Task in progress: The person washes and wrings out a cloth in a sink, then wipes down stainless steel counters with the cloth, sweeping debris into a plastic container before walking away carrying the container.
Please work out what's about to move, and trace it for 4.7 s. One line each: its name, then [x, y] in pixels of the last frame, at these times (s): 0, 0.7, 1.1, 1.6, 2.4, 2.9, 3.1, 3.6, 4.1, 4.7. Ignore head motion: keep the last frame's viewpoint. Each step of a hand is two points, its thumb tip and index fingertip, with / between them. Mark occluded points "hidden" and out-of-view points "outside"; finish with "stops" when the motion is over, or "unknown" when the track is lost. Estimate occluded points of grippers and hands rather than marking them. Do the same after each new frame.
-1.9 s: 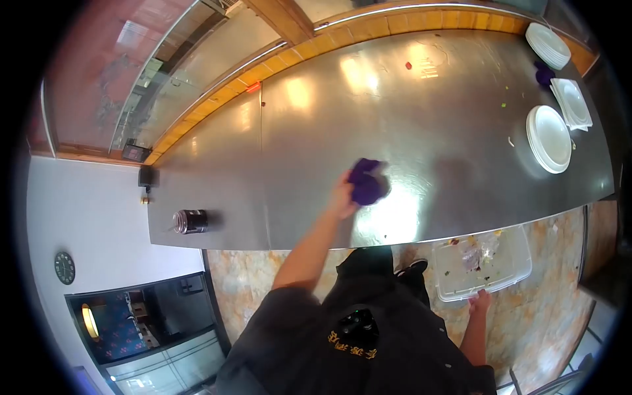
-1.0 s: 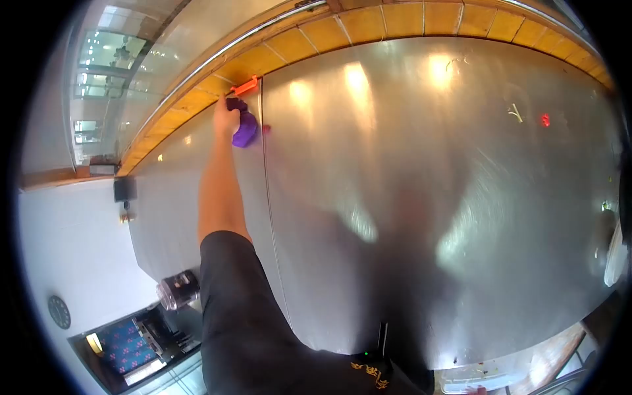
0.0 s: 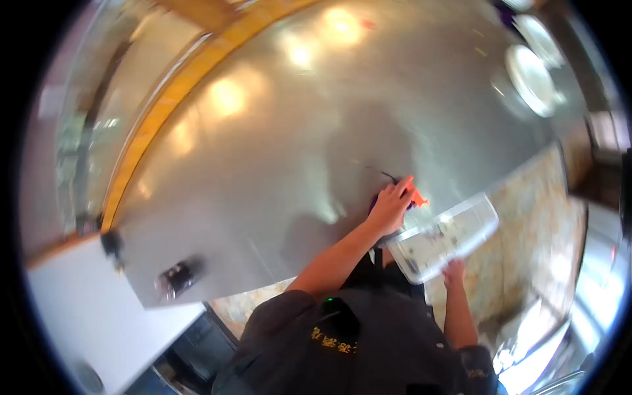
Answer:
purple cloth: [391, 196] [259, 199] [202, 147] [416, 164] [302, 121] [368, 37] [446, 64] [529, 144] [338, 64] [438, 9]
clear plastic container: [443, 238] [447, 236] [452, 243] [450, 241] [497, 209] [513, 197] [514, 189] [526, 175] [527, 182] [530, 182]
orange carrot piece: [416, 196] [456, 211] hidden hidden [505, 185] [515, 172] [518, 167] [526, 156] hidden hidden
small red food scrap: [368, 25] [368, 25] [368, 25] [368, 25] [368, 25] [399, 32] [468, 64] [532, 187] [521, 180] hidden
left hand: [397, 202]/[408, 187] [251, 201]/[241, 191] [208, 136]/[202, 126] [413, 183]/[421, 170] [321, 106]/[300, 99] [382, 32]/[387, 24] [452, 64]/[459, 58] [530, 136]/[534, 127] [357, 34]/[345, 34] [442, 6]/[449, 2]
right hand: [451, 260]/[452, 259] [453, 260]/[456, 256] [457, 259]/[459, 256] [454, 255]/[455, 251] [505, 238]/[505, 235] [515, 210]/[514, 209] [517, 203]/[517, 202] [530, 195]/[530, 194] [535, 196]/[533, 195] [536, 190]/[534, 188]

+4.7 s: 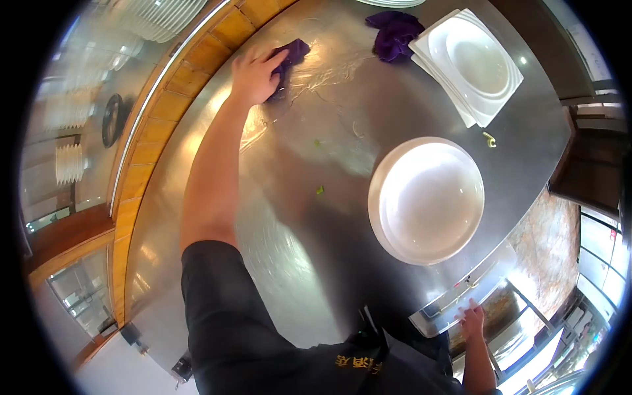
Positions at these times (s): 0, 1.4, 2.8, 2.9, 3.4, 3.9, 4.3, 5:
purple cloth: [286, 61] [367, 274] [367, 274] [367, 274] [360, 292] [266, 269] [213, 152] [233, 141]
clear plastic container: [464, 292] [473, 288] [480, 297] [480, 296] [482, 290] [480, 288] [481, 290] [481, 294]
short stack of round white plates: [427, 200] [427, 200] [284, 44] [277, 40] [248, 47] stops
left hand: [271, 77]/[285, 52] [389, 294]/[381, 276] [281, 88]/[267, 76] [283, 85]/[276, 78] [350, 312]/[345, 296] [220, 273]/[210, 255] [190, 129]/[172, 131] [249, 130]/[241, 106]
right hand: [466, 310]/[470, 299] [474, 316]/[475, 312] [479, 330]/[480, 327] [479, 330]/[481, 328] [483, 326]/[487, 319] [482, 321]/[484, 318] [474, 326]/[478, 325] [477, 326]/[481, 320]

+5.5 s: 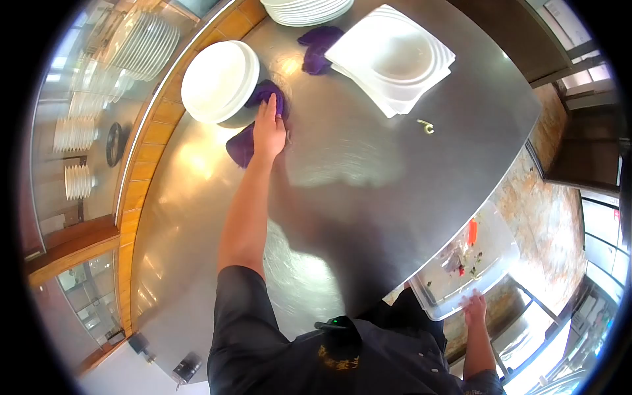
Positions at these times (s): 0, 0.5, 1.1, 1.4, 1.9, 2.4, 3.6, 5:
purple cloth: [257, 123] [249, 145] [353, 238] [470, 299] [252, 271] [485, 296] [377, 240] [342, 162]
clear plastic container: [465, 262] [461, 262] [461, 292] [470, 306] [450, 301] [481, 290] [512, 299] [559, 202]
orange carrot piece: [472, 232] [475, 231] [483, 253] [478, 257] [469, 263] hidden [537, 293] [584, 180]
small red food scrap: [461, 270] [463, 274] [467, 301] [469, 311] [456, 307] hidden [502, 308] [552, 227]
left hand: [279, 116]/[274, 95] [282, 138]/[262, 116] [388, 284]/[406, 258] [477, 340]/[501, 330] [251, 294]/[230, 270] [481, 340]/[498, 330] [381, 259]/[376, 247] [326, 209]/[346, 176]
right hand: [474, 293]/[474, 292] [472, 302]/[474, 294] [466, 329]/[468, 328] [469, 336]/[472, 338] [460, 333]/[464, 331] [474, 324]/[477, 321] [493, 328]/[497, 323] [550, 261]/[552, 256]

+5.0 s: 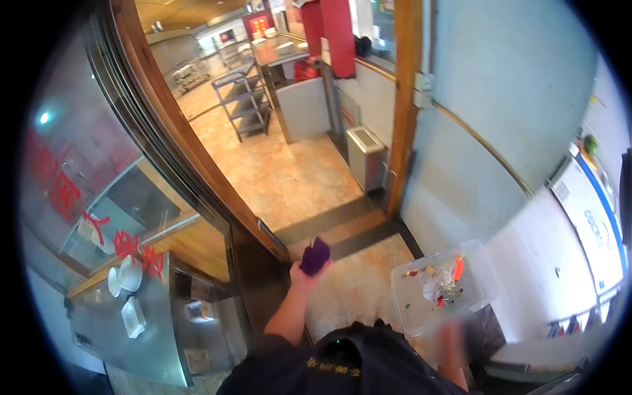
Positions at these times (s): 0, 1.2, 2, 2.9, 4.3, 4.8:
purple cloth: [315, 257] [194, 141] [166, 121] [112, 138] [58, 181] [46, 201]
clear plastic container: [441, 286] [230, 146] [170, 135] [119, 144] [70, 172] [59, 189]
orange carrot piece: [458, 269] [227, 137] [165, 132] [115, 143] [67, 172] [57, 189]
small red food scrap: [440, 303] [235, 149] [175, 134] [122, 143] [72, 171] [61, 187]
left hand: [305, 262]/[317, 254] [193, 139]/[193, 139] [167, 121]/[166, 122] [110, 136]/[110, 138] [54, 182]/[54, 184] [53, 194]/[54, 196]
right hand: [446, 327]/[448, 323] [246, 145]/[247, 146] [182, 130]/[182, 130] [127, 139]/[126, 139] [74, 165]/[74, 167] [63, 180]/[63, 181]

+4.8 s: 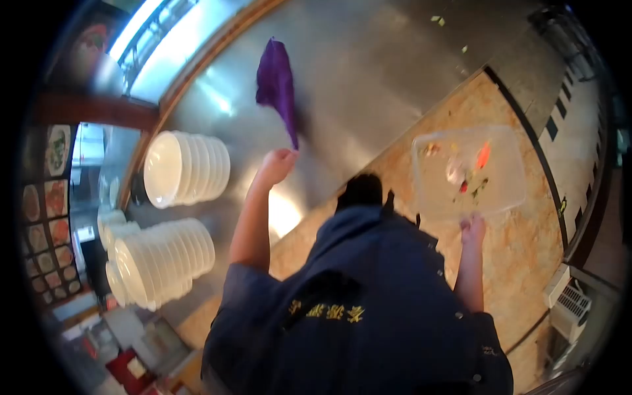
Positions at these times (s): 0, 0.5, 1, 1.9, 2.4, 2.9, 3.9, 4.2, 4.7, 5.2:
purple cloth: [278, 87] [260, 91] [509, 114] [427, 76] [432, 70] outside [247, 48] outside [492, 12] outside
clear plastic container: [468, 172] [471, 154] [473, 126] [498, 112] [503, 106] [508, 95] [524, 90] [523, 91] [522, 82] [536, 66]
orange carrot piece: [483, 155] [483, 129] [480, 100] [498, 87] [501, 81] [506, 73] [519, 69] [520, 66] [521, 63] [537, 52]
small red food scrap: [464, 187] [474, 166] [485, 148] [502, 118] [505, 113] [513, 101] [522, 91] [520, 90] [526, 87] [542, 77]
left hand: [290, 151]/[287, 154] [275, 86]/[259, 76] [497, 104]/[500, 97] [438, 86]/[439, 75] [430, 76]/[433, 63] outside [250, 37]/[236, 45] outside [503, 26]/[505, 24] outside
right hand: [474, 215]/[476, 214] [484, 189]/[488, 191] [494, 155]/[496, 155] [517, 139]/[518, 138] [520, 132]/[521, 132] [522, 118]/[525, 118] [542, 104]/[544, 105] [540, 101]/[541, 100] [541, 101]/[542, 102] [553, 91]/[556, 93]

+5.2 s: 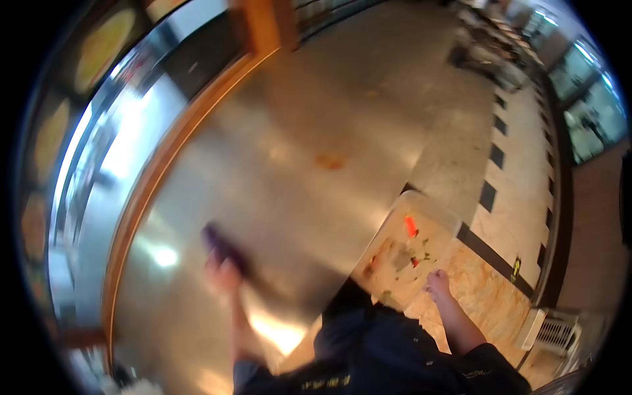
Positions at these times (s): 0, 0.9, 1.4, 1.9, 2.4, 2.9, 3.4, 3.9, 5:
purple cloth: [224, 249] [434, 237] [215, 230] [433, 247] [202, 302] [337, 214] [340, 195] [172, 191] [311, 125]
clear plastic container: [407, 251] [421, 230] [421, 238] [424, 232] [421, 237] [419, 250] [431, 230] [425, 207] [433, 144]
orange carrot piece: [411, 226] [425, 208] [417, 208] [419, 210] [415, 214] [415, 223] [439, 209] [429, 184] [429, 124]
small red food scrap: [414, 263] [420, 250] [424, 243] [423, 245] [422, 246] [420, 248] [436, 241] [428, 219] [442, 151]
left hand: [227, 260]/[218, 250] [424, 226]/[432, 221] [229, 226]/[210, 224] [424, 242]/[431, 234] [198, 294]/[189, 298] [341, 231]/[343, 222] [330, 198]/[326, 185] [178, 189]/[168, 187] [304, 127]/[296, 121]
right hand: [427, 276]/[431, 277] [437, 254]/[440, 255] [440, 256]/[444, 255] [442, 250]/[444, 250] [444, 255]/[445, 252] [442, 256]/[443, 253] [449, 255]/[451, 256] [447, 232]/[451, 233] [461, 158]/[463, 156]

